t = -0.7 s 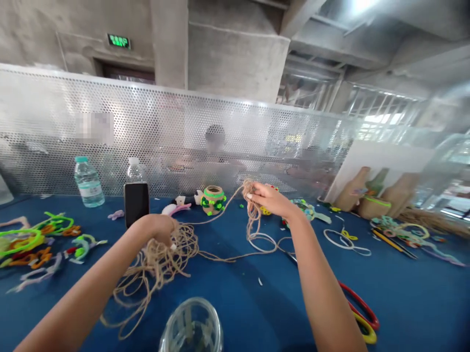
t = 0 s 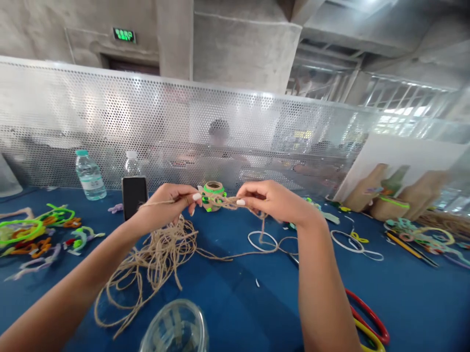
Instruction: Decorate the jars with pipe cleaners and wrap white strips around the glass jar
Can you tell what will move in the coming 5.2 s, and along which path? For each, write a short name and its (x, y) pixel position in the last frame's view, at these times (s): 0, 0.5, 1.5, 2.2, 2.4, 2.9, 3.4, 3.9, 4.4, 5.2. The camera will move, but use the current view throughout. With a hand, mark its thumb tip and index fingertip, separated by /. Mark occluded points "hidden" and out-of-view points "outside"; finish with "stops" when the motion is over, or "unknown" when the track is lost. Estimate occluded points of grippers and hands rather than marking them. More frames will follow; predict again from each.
tangled jute twine: (163, 249) (176, 247) (73, 260) (90, 269) (105, 262) (127, 255) (151, 246) (151, 249) (158, 246) (156, 248)
left hand: (200, 195)/(199, 207) (206, 194)/(212, 196) (127, 180)/(142, 175) (156, 191)/(164, 194) (157, 184)/(164, 187) (182, 167)/(182, 154) (197, 169)/(201, 169) (197, 180)/(198, 181) (199, 180)/(202, 183) (200, 188)/(206, 187)
right hand: (238, 199)/(242, 207) (233, 194)/(231, 194) (151, 191)/(155, 182) (164, 194)/(161, 195) (171, 191)/(174, 186) (210, 165)/(203, 152) (203, 173)/(194, 166) (207, 182)/(205, 188) (207, 185)/(206, 188) (206, 193)/(207, 197)

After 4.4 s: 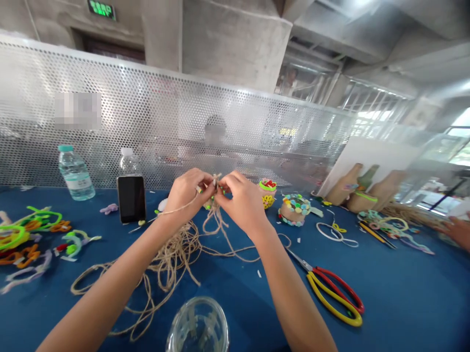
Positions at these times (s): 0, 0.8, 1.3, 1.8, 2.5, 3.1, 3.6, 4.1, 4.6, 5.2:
tangled jute twine: (176, 250) (174, 253) (176, 251) (176, 257) (165, 245) (160, 240) (172, 242) (161, 247) (172, 249) (166, 250)
left hand: (212, 184)/(214, 186) (213, 191)/(218, 190) (212, 179)/(215, 187) (213, 183)/(214, 185) (177, 169)/(179, 171) (168, 163)/(171, 165) (217, 178)/(213, 180) (178, 175)/(182, 176) (219, 193)/(217, 187) (161, 147)/(161, 167)
right hand: (220, 188)/(219, 192) (220, 196)/(221, 201) (226, 186)/(222, 190) (224, 181)/(224, 193) (279, 162)/(284, 174) (372, 191)/(376, 183) (210, 193)/(212, 190) (293, 181)/(289, 179) (216, 199)/(217, 175) (316, 180)/(316, 186)

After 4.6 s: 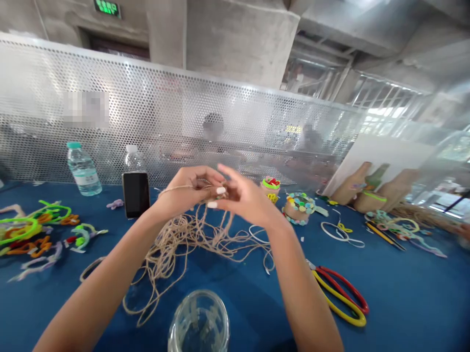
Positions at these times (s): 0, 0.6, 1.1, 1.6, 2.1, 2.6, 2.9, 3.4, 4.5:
tangled jute twine: (176, 242) (170, 244) (185, 246) (173, 244) (176, 244) (175, 245) (176, 246) (177, 246) (181, 248)
left hand: (223, 188)/(220, 183) (165, 143)/(165, 163) (240, 197)/(234, 179) (208, 174)/(207, 190) (216, 176)/(215, 192) (206, 169)/(207, 179) (208, 170)/(213, 179) (224, 182)/(224, 175) (226, 186)/(231, 190)
right hand: (219, 194)/(220, 171) (322, 177)/(323, 183) (261, 175)/(252, 175) (316, 187)/(311, 180) (226, 188)/(225, 197) (264, 165)/(262, 175) (248, 172)/(254, 182) (237, 188)/(261, 188) (236, 192)/(259, 190)

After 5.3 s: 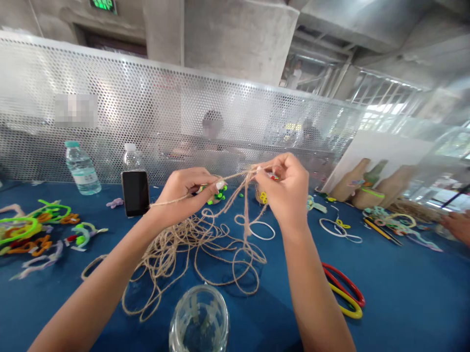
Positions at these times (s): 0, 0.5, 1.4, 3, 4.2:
tangled jute twine: (176, 244) (180, 247) (186, 249) (174, 242) (174, 244)
left hand: (225, 186)/(229, 188) (224, 183)/(222, 198) (234, 192)/(233, 181) (196, 176)/(197, 180) unknown
right hand: (255, 171)/(272, 175) (243, 178)/(257, 173) (242, 179)/(232, 177) (331, 179)/(326, 172) (323, 185)/(323, 183)

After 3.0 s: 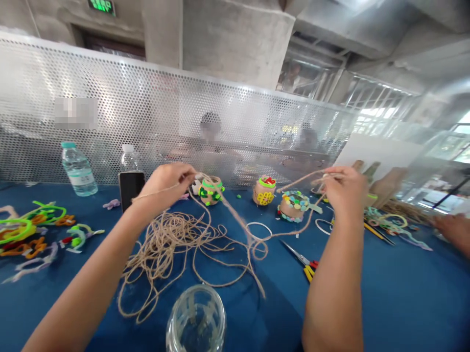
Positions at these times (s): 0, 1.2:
right hand: (325, 180)/(321, 174) (318, 186)/(317, 184)

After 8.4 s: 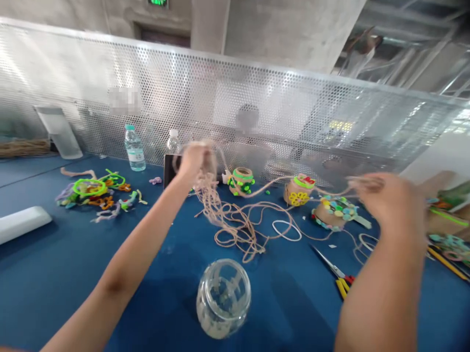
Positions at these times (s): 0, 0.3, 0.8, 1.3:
tangled jute twine: (220, 207) (240, 221) (244, 222) (250, 218)
left hand: (219, 144)/(220, 149) (257, 188)/(257, 194) (259, 162)/(263, 188) (246, 171)/(248, 180)
right hand: (350, 187)/(348, 178) (274, 197)/(264, 197) (253, 195)/(248, 162) (278, 182)/(270, 184)

